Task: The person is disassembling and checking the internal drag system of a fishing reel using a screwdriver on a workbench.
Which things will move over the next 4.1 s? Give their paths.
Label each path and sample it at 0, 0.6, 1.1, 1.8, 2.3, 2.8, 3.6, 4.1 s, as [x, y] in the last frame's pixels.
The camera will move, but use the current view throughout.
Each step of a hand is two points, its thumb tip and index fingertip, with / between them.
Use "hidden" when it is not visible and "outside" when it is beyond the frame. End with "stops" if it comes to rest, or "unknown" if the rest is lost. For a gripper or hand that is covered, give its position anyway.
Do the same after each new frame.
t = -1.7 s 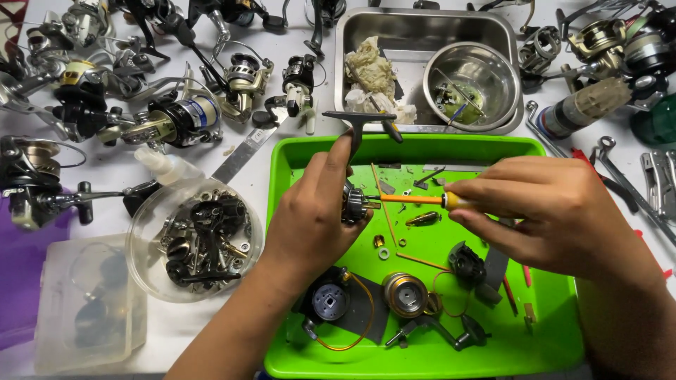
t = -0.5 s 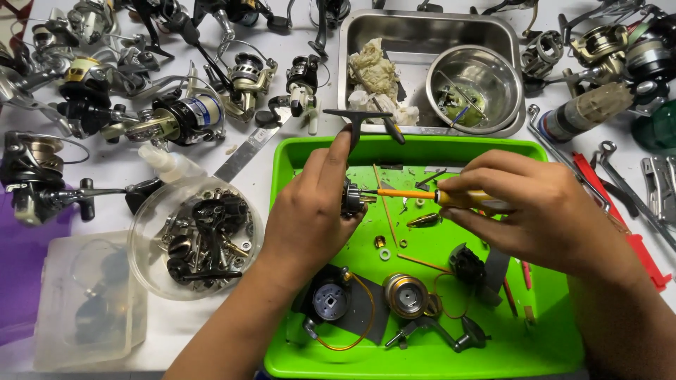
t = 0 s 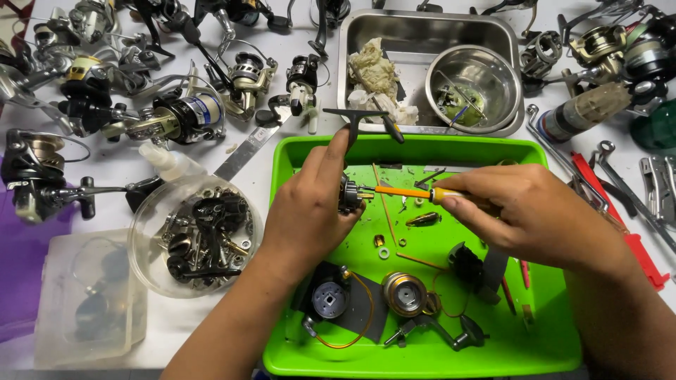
right hand: [445, 206]/[434, 192] [437, 199]/[434, 190] [437, 205]/[437, 184] [449, 202]/[437, 186] [456, 206]/[443, 175] [459, 211]/[435, 163] [455, 207]/[444, 194] [454, 208]/[444, 192]

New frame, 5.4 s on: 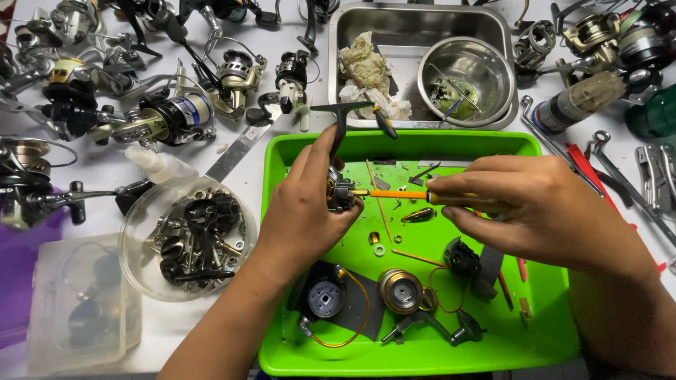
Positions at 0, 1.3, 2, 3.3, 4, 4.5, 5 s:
left hand: [356, 208]/[335, 129] [357, 213]/[340, 135] [351, 209]/[333, 129] [344, 201]/[323, 127] [343, 192]/[325, 128] [342, 192]/[324, 129] [341, 200]/[321, 125]
right hand: [445, 214]/[431, 193] [447, 211]/[438, 191] [437, 223]/[434, 189] [436, 199]/[426, 183] [432, 207]/[431, 188] [434, 208]/[436, 192] [430, 204]/[432, 190]

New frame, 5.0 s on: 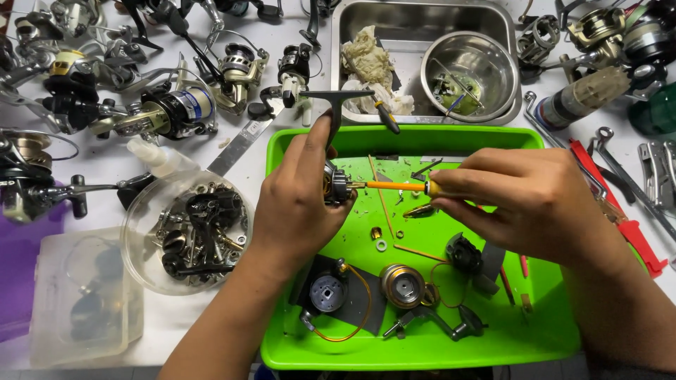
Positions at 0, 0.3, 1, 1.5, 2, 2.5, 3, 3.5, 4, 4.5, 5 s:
dark fishing reel body: [336, 182] [336, 183] [335, 181] [337, 182] [337, 181] [334, 179] [334, 179] [336, 180] [339, 183] [362, 207] [364, 208]
orange and yellow screwdriver: [428, 188] [428, 191] [429, 187] [429, 187] [430, 186] [429, 183] [430, 185] [437, 183] [452, 182] [444, 199] [442, 202]
brass pinion gear shaft: [358, 185] [359, 186] [356, 184] [358, 185] [358, 184] [355, 182] [356, 182] [357, 182] [360, 188] [374, 222] [375, 221]
left hand: [344, 195]/[324, 119] [346, 195]/[325, 119] [347, 198]/[324, 118] [349, 200]/[329, 118] [352, 201]/[330, 118] [350, 198]/[326, 118] [351, 199]/[325, 118] [351, 198]/[325, 117] [356, 199]/[336, 120] [377, 235]/[386, 164] [378, 238]/[389, 172]
right hand: [433, 199]/[436, 185] [436, 203]/[436, 202] [437, 196]/[436, 180] [436, 214]/[433, 177] [445, 199]/[441, 178] [443, 196]/[427, 163] [448, 205]/[433, 150] [453, 195]/[442, 178] [467, 193]/[456, 175] [457, 209]/[450, 191] [456, 214]/[450, 194]

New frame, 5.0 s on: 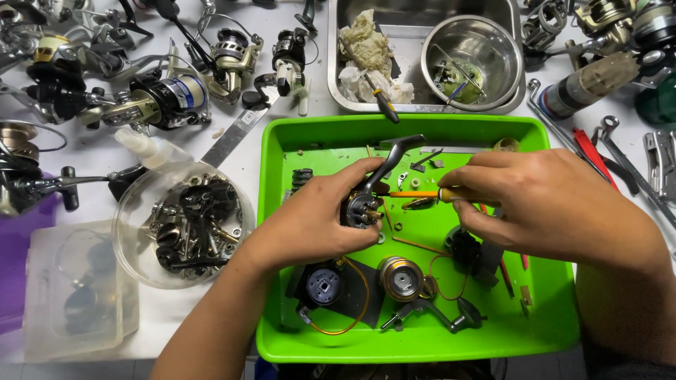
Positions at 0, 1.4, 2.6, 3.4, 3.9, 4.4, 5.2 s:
dark fishing reel body: [361, 201] [347, 180] [350, 183] [346, 179] [342, 176] [357, 194] [362, 203]
orange and yellow screwdriver: [441, 194] [447, 185] [449, 185] [439, 185] [440, 179] [441, 192] [438, 198]
brass pinion gear shaft: [373, 214] [370, 189] [370, 194] [366, 188] [362, 183] [376, 209] [376, 216]
left hand: [376, 231]/[387, 164] [362, 206]/[352, 129] [357, 210]/[357, 127] [356, 207]/[349, 123] [357, 203]/[341, 119] [377, 221]/[382, 150] [380, 232]/[387, 166]
right hand: [457, 206]/[451, 186] [463, 198]/[450, 178] [465, 198]/[452, 178] [454, 208]/[438, 171] [469, 194]/[444, 179] [456, 204]/[450, 187] [459, 211]/[451, 197]

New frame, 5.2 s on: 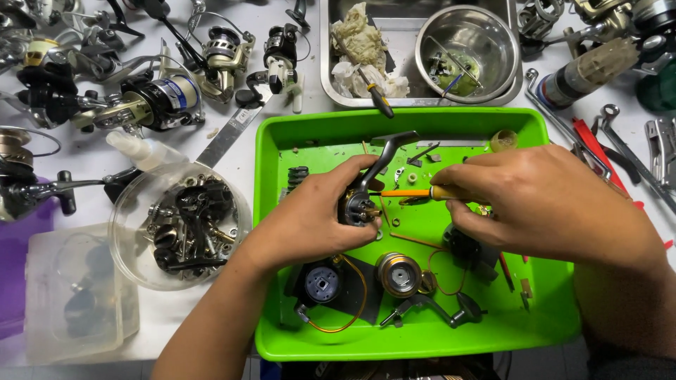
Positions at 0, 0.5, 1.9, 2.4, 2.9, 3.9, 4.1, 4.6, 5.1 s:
dark fishing reel body: [357, 199] [352, 194] [338, 174] [337, 174] [337, 174] [341, 178] [341, 178] [338, 176] [349, 187]
orange and yellow screwdriver: [434, 192] [453, 186] [434, 188] [435, 187] [434, 188] [431, 188] [432, 190] [439, 187] [436, 196]
brass pinion gear shaft: [372, 212] [367, 203] [360, 178] [360, 179] [360, 177] [363, 183] [363, 183] [359, 179] [360, 195]
left hand: [376, 228]/[382, 161] [369, 217]/[376, 159] [355, 197]/[334, 118] [355, 197]/[334, 119] [357, 197]/[334, 118] [356, 205]/[339, 122] [353, 204]/[338, 122] [355, 198]/[334, 119] [375, 208]/[373, 152]
right hand: [456, 206]/[447, 191] [473, 198]/[465, 177] [454, 201]/[442, 179] [455, 199]/[442, 176] [452, 199]/[439, 178] [450, 203]/[433, 179] [452, 213]/[429, 164] [464, 202]/[444, 179] [450, 210]/[444, 188]

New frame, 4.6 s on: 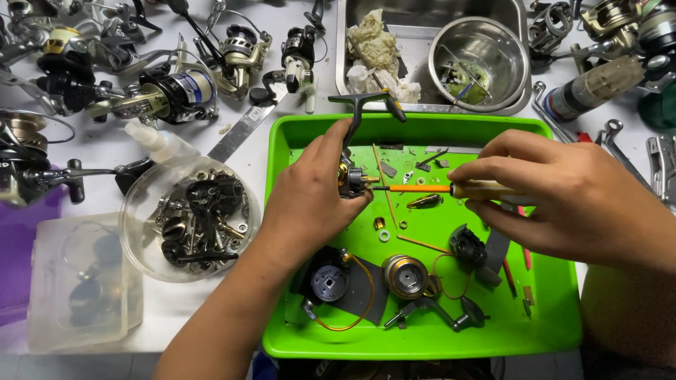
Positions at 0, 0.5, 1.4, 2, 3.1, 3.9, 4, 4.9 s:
dark fishing reel body: [350, 175] [362, 186] [354, 178] [352, 175] [354, 172] [356, 180] [356, 179] [364, 178]
orange and yellow screwdriver: [453, 189] [448, 198] [477, 190] [508, 156] [641, 177] [643, 202] stops
brass pinion gear shaft: [371, 179] [372, 194] [364, 183] [362, 185] [359, 183] [365, 189] [366, 188] [393, 175]
left hand: [365, 198]/[349, 119] [388, 207]/[387, 153] [381, 195]/[375, 143] [384, 195]/[366, 134] [387, 189]/[365, 126] [386, 200]/[367, 138] [385, 201]/[367, 141] [380, 200]/[368, 139]
right hand: [475, 205]/[457, 182] [460, 213]/[455, 192] [490, 204]/[486, 183] [520, 173]/[507, 154] [648, 189]/[640, 173] [407, 193]/[396, 178] [385, 196]/[381, 182] [411, 170]/[403, 167]

